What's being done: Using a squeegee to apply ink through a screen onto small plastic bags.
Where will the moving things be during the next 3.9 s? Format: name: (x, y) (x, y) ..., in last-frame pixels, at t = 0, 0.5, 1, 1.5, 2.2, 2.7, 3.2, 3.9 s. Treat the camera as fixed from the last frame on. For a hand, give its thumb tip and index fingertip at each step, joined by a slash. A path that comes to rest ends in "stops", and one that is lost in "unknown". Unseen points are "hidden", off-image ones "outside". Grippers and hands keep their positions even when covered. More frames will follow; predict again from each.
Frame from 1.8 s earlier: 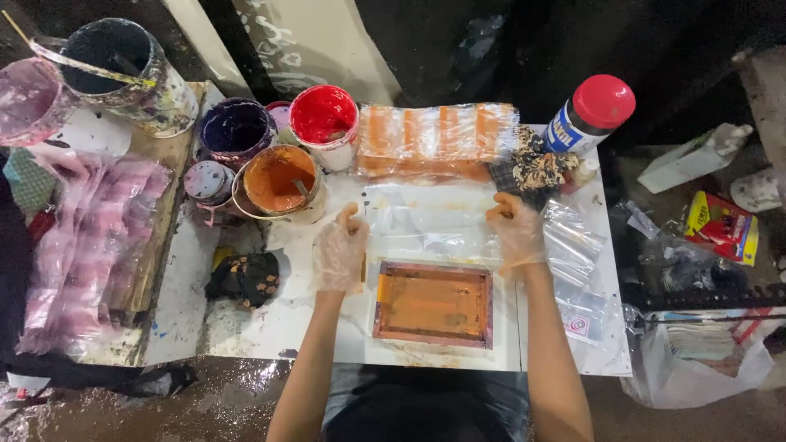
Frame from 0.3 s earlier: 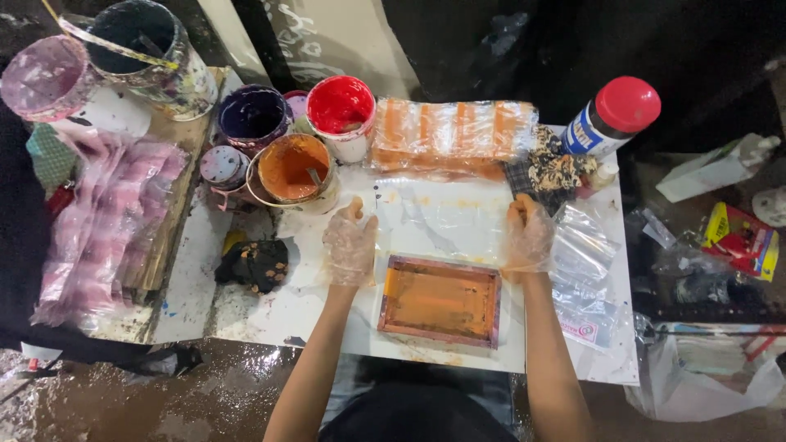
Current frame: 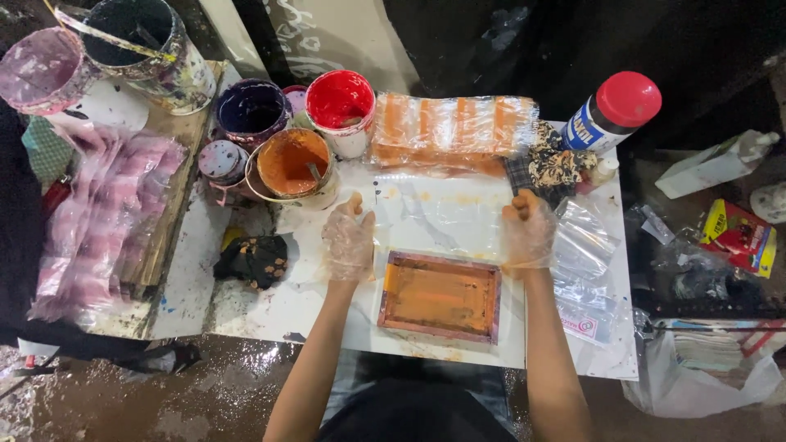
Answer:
small wooden printing screen with orange ink: (440, 296) (440, 296) (440, 296) (442, 298) (469, 217) (445, 202) (440, 207) (467, 160)
small yellow-orange squeegee: (392, 279) (392, 279) (392, 279) (394, 280) (466, 156) (450, 142) (465, 153) (507, 112)
left hand: (371, 211)/(359, 200) (373, 214)/(364, 201) (362, 209)/(361, 205) (402, 132)/(417, 137) (383, 166)/(387, 154) (411, 185)/(396, 162) (411, 190)/(400, 163) (433, 134)/(421, 120)
right hand: (499, 211)/(510, 198) (509, 217)/(517, 196) (515, 191)/(515, 197) (421, 272)/(423, 264) (496, 189)/(501, 191) (494, 177)/(490, 176) (467, 158)/(468, 152) (511, 124)/(520, 127)

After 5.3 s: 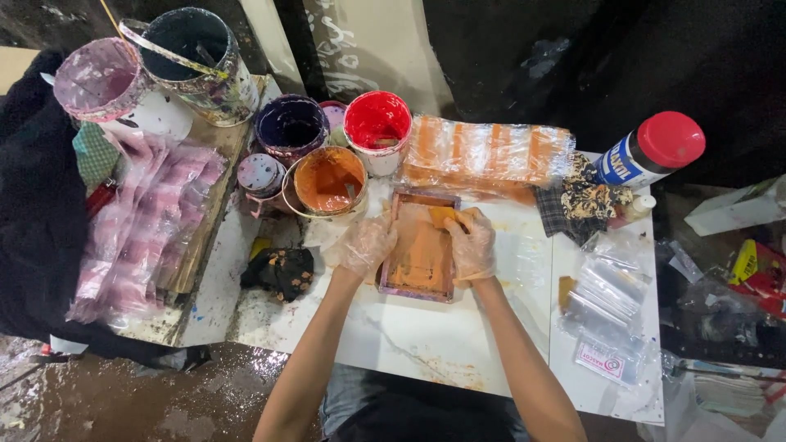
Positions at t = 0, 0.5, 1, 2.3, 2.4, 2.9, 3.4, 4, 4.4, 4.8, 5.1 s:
small yellow-orange squeegee: (442, 217) (442, 218) (423, 211) (421, 265) (422, 248) (413, 249) (422, 211) (416, 263) (426, 220) (418, 262) (426, 207)
left hand: (399, 220)/(392, 214) (394, 235)/(390, 241) (397, 221)/(389, 211) (393, 225)/(388, 232) (392, 223)/(389, 228) (395, 220)/(387, 200) (398, 224)/(390, 202) (396, 223)/(389, 218) (394, 225)/(384, 204) (397, 222)/(391, 214) (395, 221)/(390, 212)
right hand: (444, 219)/(445, 220) (446, 218)/(447, 219) (430, 218)/(425, 218) (427, 271)/(430, 274) (431, 244)/(434, 256) (429, 262)/(425, 261) (430, 214)/(429, 219) (432, 276)/(428, 277) (429, 227)/(440, 221) (435, 272)/(435, 264) (436, 213)/(431, 213)

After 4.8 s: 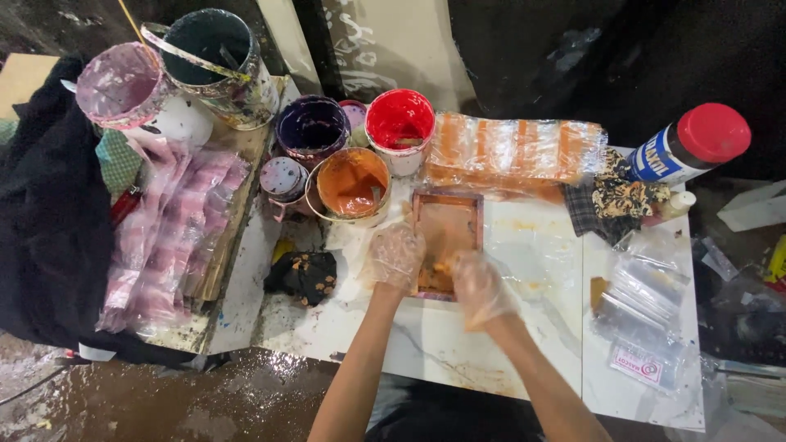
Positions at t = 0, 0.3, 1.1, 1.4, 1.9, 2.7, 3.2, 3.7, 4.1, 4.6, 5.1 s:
small yellow-orange squeegee: (443, 265) (450, 209) (457, 207) (451, 249) (452, 209) (444, 279) (445, 210) (450, 280) (448, 206) (445, 280) (444, 208)
left hand: (424, 225)/(416, 218) (421, 225)/(415, 215) (421, 226)/(409, 204) (422, 228)/(416, 226) (421, 226)/(414, 233) (419, 226)/(414, 235) (425, 225)/(413, 205) (423, 226)/(417, 234) (415, 230)/(410, 222) (421, 228)/(412, 229) (398, 225)/(407, 201)
right hand: (461, 275)/(461, 267) (460, 214)/(454, 215) (467, 213)/(466, 216) (463, 265)/(464, 266) (456, 214)/(453, 214) (449, 277)/(450, 276) (456, 208)/(457, 213) (453, 293)/(453, 284) (455, 221)/(458, 225) (463, 299)/(450, 291) (455, 216)/(455, 220)

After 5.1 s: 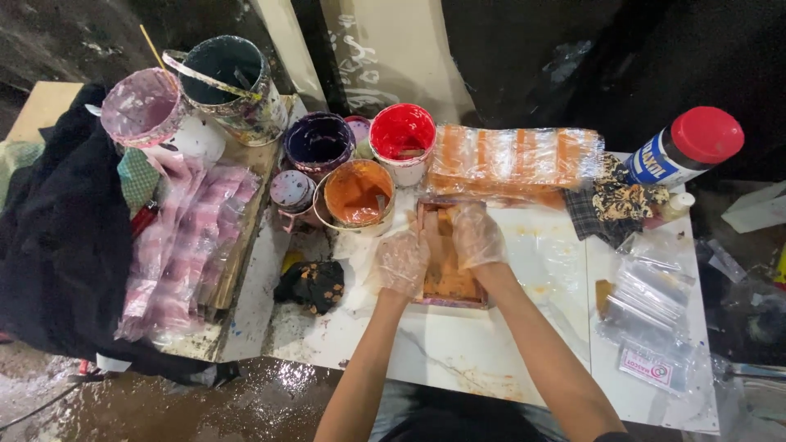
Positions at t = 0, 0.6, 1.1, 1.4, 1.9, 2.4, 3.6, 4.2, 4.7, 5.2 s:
small yellow-orange squeegee: (447, 215) (449, 248) (445, 270) (452, 239) (446, 261) (470, 264) (457, 226) (451, 256) (450, 239) (448, 240)
left hand: (401, 232)/(410, 208) (424, 234)/(417, 231) (423, 235)/(416, 235) (426, 233)/(418, 237) (425, 234)/(418, 226) (421, 238)/(410, 219) (424, 235)/(417, 230) (426, 233)/(418, 219) (425, 236)/(416, 220) (425, 235)/(415, 226)
right hand: (458, 223)/(457, 227) (459, 255)/(457, 253) (450, 283)/(446, 287) (456, 247)/(453, 239) (453, 275)/(449, 263) (462, 272)/(462, 272) (455, 226)/(464, 235) (475, 267)/(471, 259) (453, 242)/(453, 238) (455, 248)/(448, 248)

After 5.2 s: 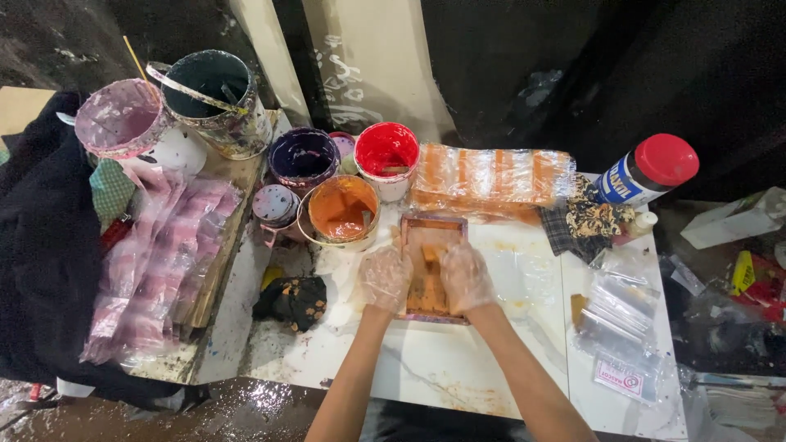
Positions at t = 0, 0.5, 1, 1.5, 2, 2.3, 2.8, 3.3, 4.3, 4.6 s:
small yellow-orange squeegee: (432, 253) (433, 269) (430, 257) (435, 256) (432, 268) (433, 297) (429, 244) (429, 285) (443, 236) (443, 221)
left hand: (409, 247)/(399, 239) (406, 247)/(400, 238) (411, 247)/(400, 229) (411, 249)/(397, 227) (411, 247)/(403, 240) (410, 248)/(403, 249) (412, 246)/(400, 228) (411, 249)/(403, 263) (410, 249)/(400, 245) (411, 236)/(399, 239)
right hand: (439, 261)/(432, 261) (444, 288)/(435, 287) (444, 273)/(440, 265) (439, 261)/(438, 258) (444, 286)/(441, 282) (447, 305)/(440, 301) (444, 259)/(443, 261) (440, 293)/(440, 294) (474, 244)/(480, 220) (477, 241)/(479, 219)

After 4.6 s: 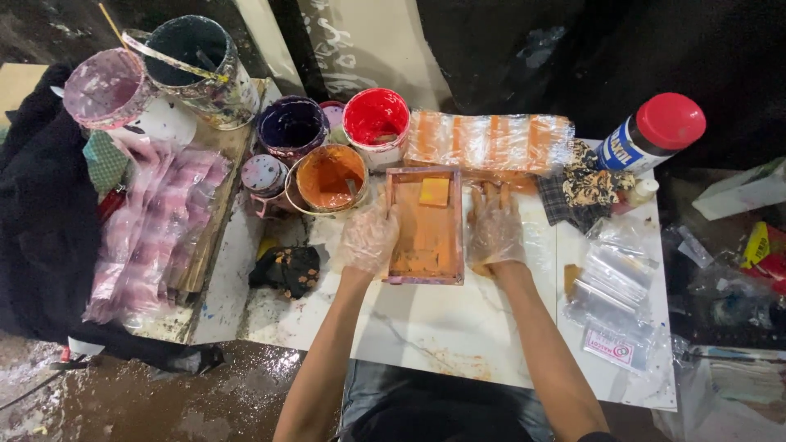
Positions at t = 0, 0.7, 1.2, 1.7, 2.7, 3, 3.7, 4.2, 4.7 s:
small wooden printing screen with orange ink: (425, 226) (478, 165) (471, 213) (466, 236) (460, 240) stops
small yellow-orange squeegee: (434, 192) (495, 121) (483, 181) (479, 206) (472, 211) stops
left hand: (400, 207)/(388, 210) (432, 148)/(427, 128) (445, 196)/(433, 177) (402, 210)/(389, 211) (403, 218)/(390, 204) (402, 218)/(391, 203) (402, 219)/(390, 206) (401, 217)/(391, 203) (443, 257)/(436, 225)
right hand: (470, 212)/(473, 190) (541, 205)/(547, 196) (499, 246)/(505, 244) (489, 271)/(493, 265) (488, 265)/(494, 263) (489, 266)/(496, 265) (487, 267)/(495, 266) (495, 261)/(502, 261) (480, 207)/(488, 208)

